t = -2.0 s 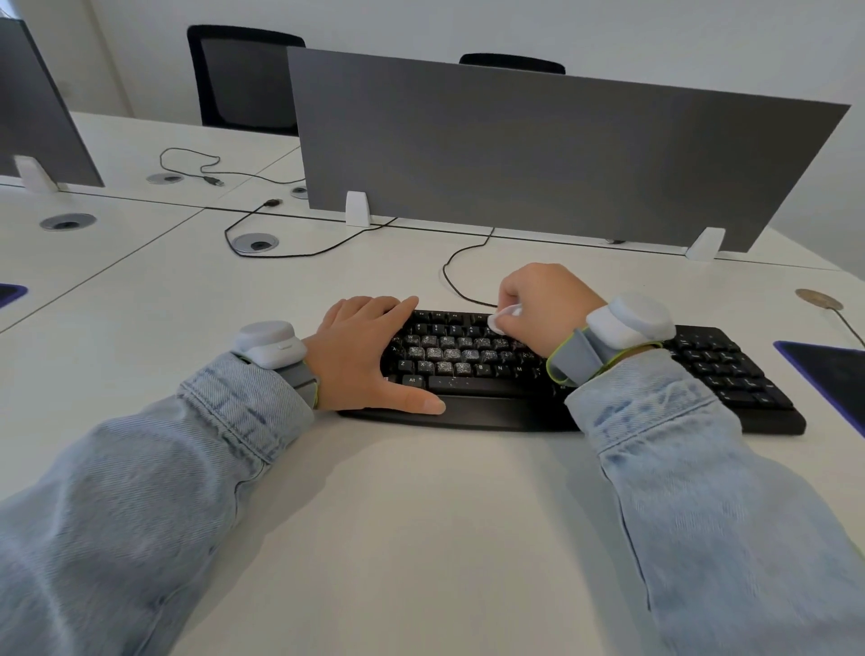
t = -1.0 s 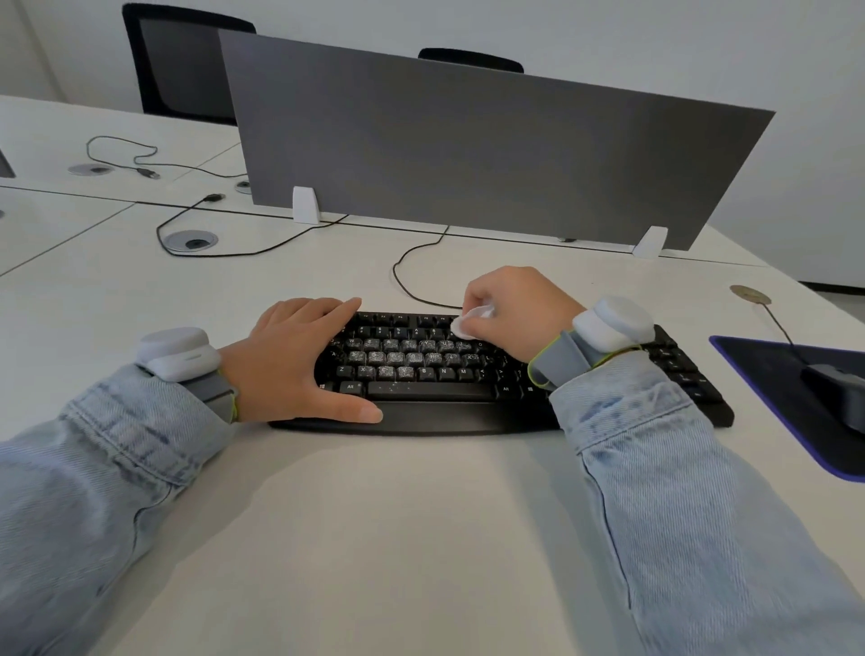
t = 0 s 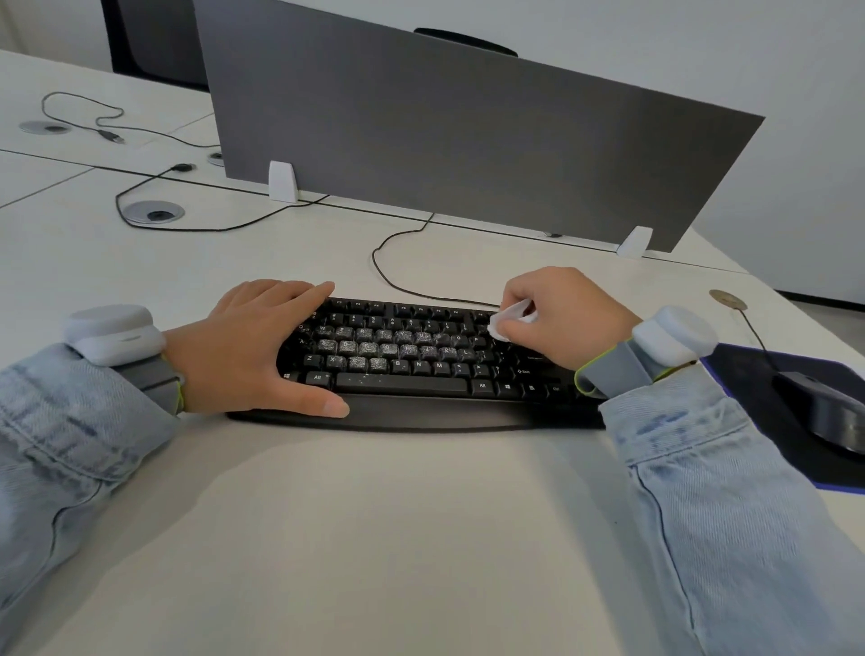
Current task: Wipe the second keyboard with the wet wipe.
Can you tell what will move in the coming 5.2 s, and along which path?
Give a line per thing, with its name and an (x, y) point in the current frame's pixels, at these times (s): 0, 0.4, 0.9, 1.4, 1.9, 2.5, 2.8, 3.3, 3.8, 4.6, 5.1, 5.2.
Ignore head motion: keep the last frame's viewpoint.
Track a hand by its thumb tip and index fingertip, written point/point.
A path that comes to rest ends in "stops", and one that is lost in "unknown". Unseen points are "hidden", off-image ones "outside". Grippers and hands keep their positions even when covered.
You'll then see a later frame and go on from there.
white wet wipe: (506, 321) (512, 318) (491, 325) (483, 342) (490, 341) (468, 337) (480, 324) (463, 327) (448, 330) (470, 335) (457, 321) (443, 332)
left hand: (339, 406)/(335, 280) (343, 408)/(339, 282) (414, 400)/(391, 280) (411, 400)/(388, 278) (408, 399)/(385, 282) (408, 398)/(386, 282) (409, 397)/(386, 282) (409, 399)/(386, 284) (408, 396)/(385, 283) (408, 396)/(385, 283) (406, 398)/(383, 284) (404, 402)/(383, 284)
right hand: (506, 312)/(510, 323) (511, 312)/(518, 321) (486, 321)/(494, 327) (480, 337)/(491, 345) (489, 333)/(493, 342) (465, 332)/(468, 339) (482, 310)/(481, 319) (460, 320)/(454, 321) (442, 325)/(432, 327) (451, 324)/(460, 325) (447, 309)/(449, 309) (427, 320)/(434, 322)

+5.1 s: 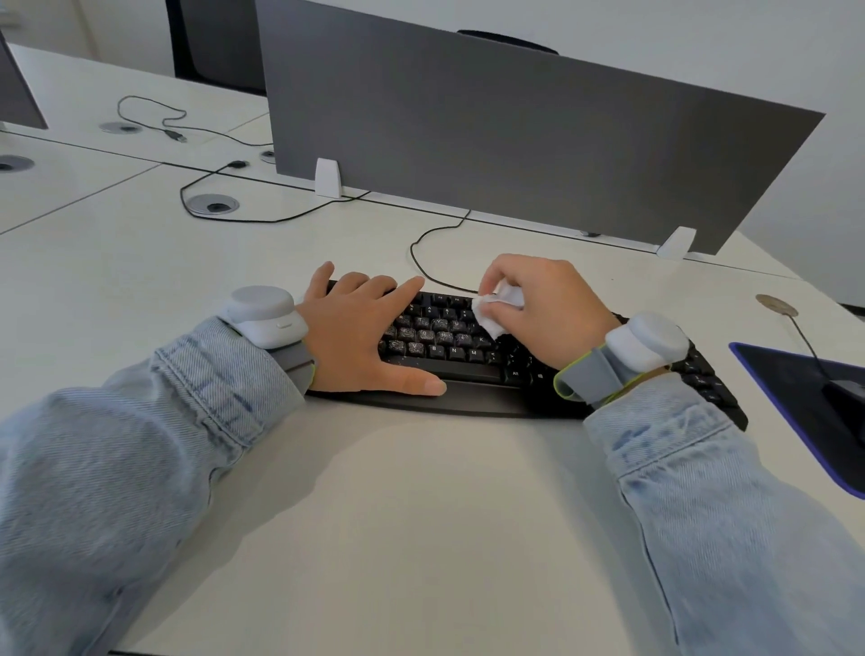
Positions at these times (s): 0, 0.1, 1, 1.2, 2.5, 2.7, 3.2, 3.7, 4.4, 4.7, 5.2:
white wet wipe: (492, 311) (477, 321) (474, 315) (477, 318) (425, 309) (447, 318) (440, 318) (410, 317) (405, 314) (398, 311) (366, 313)
left hand: (441, 379)/(422, 273) (439, 383)/(422, 273) (434, 381)/(421, 274) (434, 380)/(421, 273) (396, 385)/(388, 265) (387, 387)/(381, 266) (386, 389)/(381, 267) (357, 392)/(362, 265) (360, 393)/(362, 263) (362, 393)/(363, 264) (361, 389)/(366, 270)
right hand: (482, 299)/(485, 299) (463, 308)/(470, 311) (458, 302)/(469, 305) (459, 305)/(470, 307) (411, 296)/(421, 296) (430, 308)/(439, 309) (424, 301)/(434, 303) (392, 303)/(402, 305) (390, 297)/(396, 300) (383, 297)/(390, 300) (349, 298)/(355, 298)

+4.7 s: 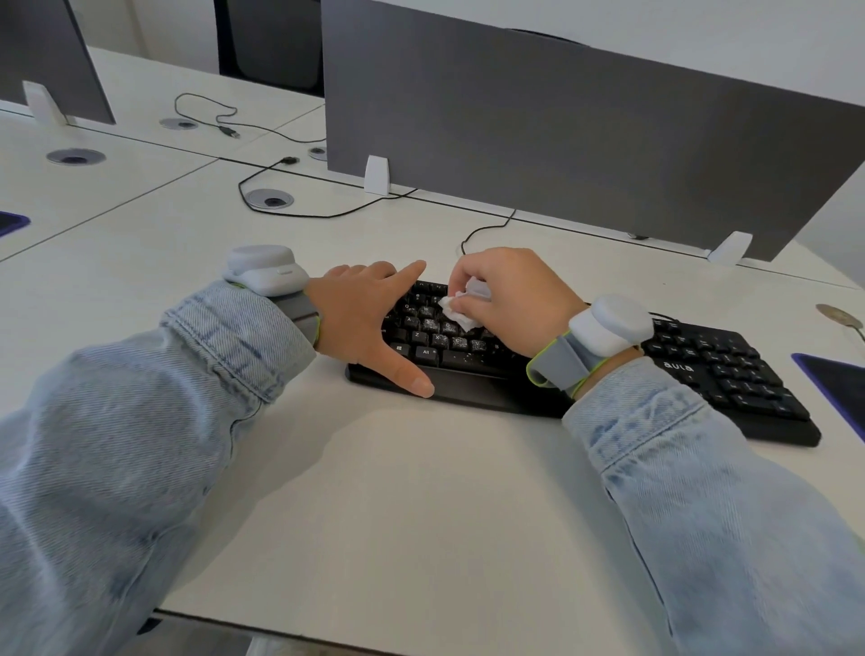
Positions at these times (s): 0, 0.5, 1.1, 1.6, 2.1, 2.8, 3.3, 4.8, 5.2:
white wet wipe: (461, 308) (431, 309) (428, 295) (426, 300) (410, 300) (398, 293) (395, 307) (444, 330) (456, 332)
left hand: (433, 387)/(423, 261) (431, 383)/(427, 266) (423, 352)/(415, 264) (415, 327)/(383, 252) (361, 267)/(337, 227) (368, 283)/(358, 238) (369, 282)/(357, 242) (396, 287)/(388, 243) (400, 290)/(395, 245)
right hand: (447, 294)/(452, 296) (416, 293)/(419, 294) (411, 280)/(411, 278) (409, 283)/(415, 286) (394, 279)/(400, 287) (383, 268)/(389, 274) (380, 279)/(384, 286) (430, 306)/(434, 311) (443, 314)/(447, 317)

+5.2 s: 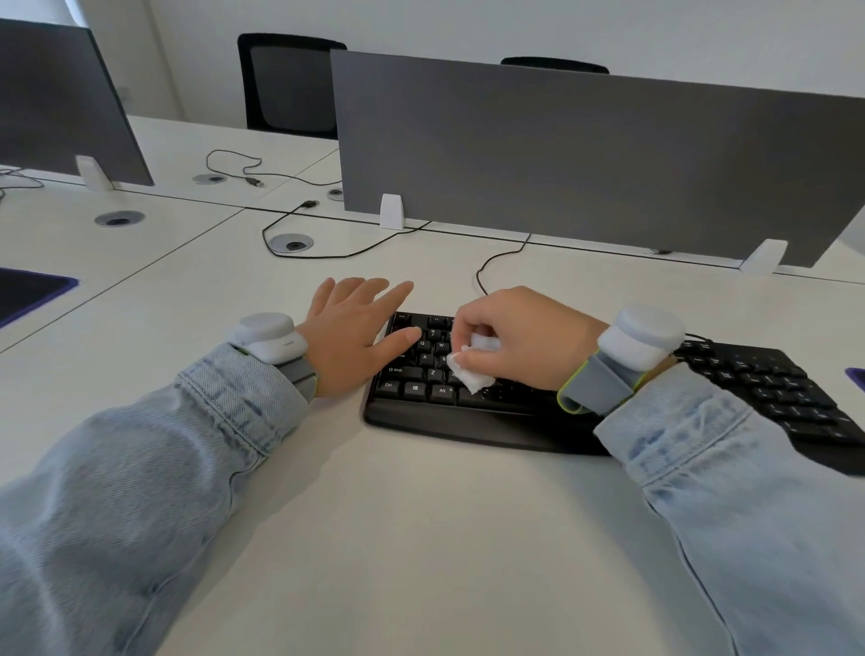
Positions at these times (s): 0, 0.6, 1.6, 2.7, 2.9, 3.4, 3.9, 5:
white wet wipe: (472, 368) (504, 348) (503, 339) (475, 362) (474, 359) (512, 355) (504, 379) (559, 375)
left hand: (414, 329)/(409, 282) (419, 333)/(415, 283) (425, 337)/(419, 285) (441, 343)/(423, 287) (449, 351)/(427, 293) (470, 387)/(453, 305) (475, 406)/(458, 304) (474, 410)/(458, 307)
right hand: (457, 351)/(462, 352) (492, 326)/(493, 328) (494, 309)/(495, 314) (477, 340)/(482, 340) (477, 340)/(483, 341) (510, 338)/(514, 333) (500, 359)/(502, 359) (557, 350)/(557, 356)

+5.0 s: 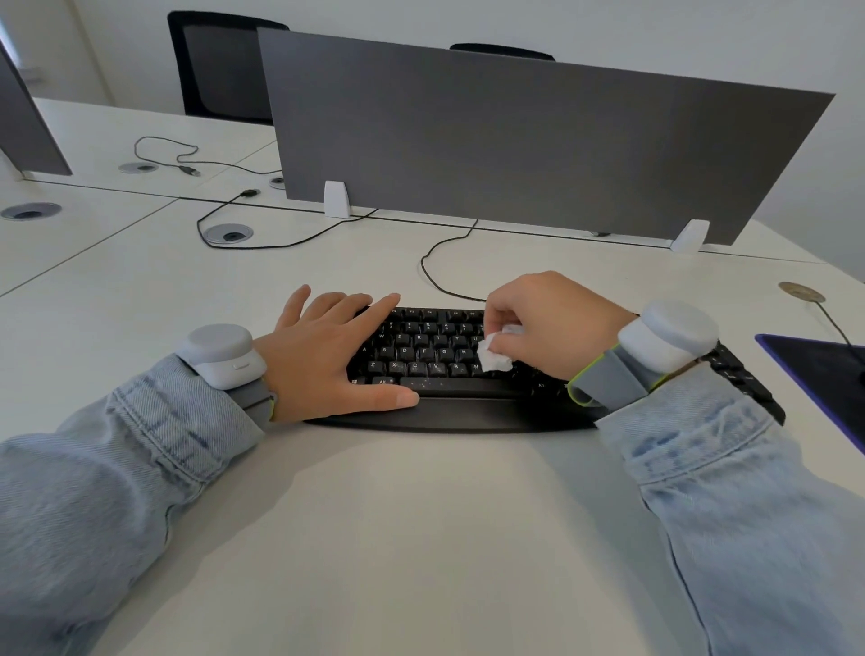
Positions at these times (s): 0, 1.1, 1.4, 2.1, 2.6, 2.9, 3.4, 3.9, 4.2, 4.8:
white wet wipe: (495, 353) (474, 362) (470, 340) (450, 358) (469, 309) (457, 343) (478, 361) (477, 358) (480, 354) (495, 318)
right hand: (492, 329)/(492, 335) (473, 342)/(473, 340) (473, 320)/(473, 321) (462, 339)/(461, 340) (492, 294)/(486, 294) (475, 337)/(470, 343) (483, 342)/(481, 347) (473, 344)/(486, 341) (485, 340)/(490, 339) (495, 306)/(508, 307)

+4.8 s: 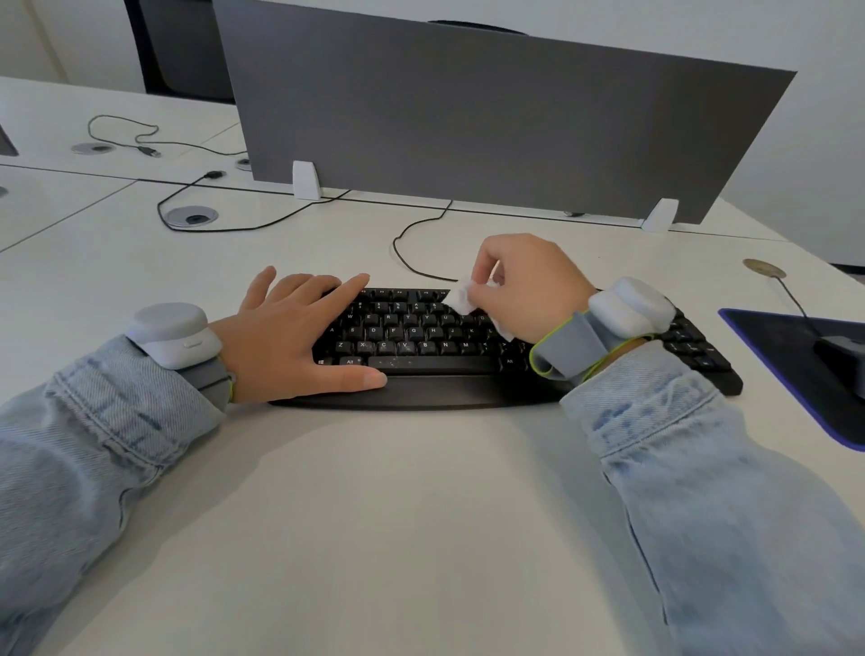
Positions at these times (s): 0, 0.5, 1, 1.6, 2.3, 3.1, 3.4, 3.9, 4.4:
white wet wipe: (464, 296) (498, 318) (522, 328) (440, 343) (463, 333) (424, 337) (427, 333) (388, 330) (337, 343)
left hand: (374, 372)/(366, 271) (376, 372)/(367, 271) (375, 371)/(365, 271) (374, 373)/(366, 271) (373, 373)/(365, 272) (373, 375)/(364, 271) (372, 378)/(363, 272) (363, 385)/(354, 271) (331, 402)/(337, 266)
right hand: (464, 284)/(477, 285) (505, 302)/(505, 304) (526, 314)/(529, 316) (433, 336)/(428, 323) (461, 323)/(458, 330) (425, 318)/(418, 330) (431, 316)/(425, 331) (386, 315)/(385, 327) (335, 328)/(339, 338)

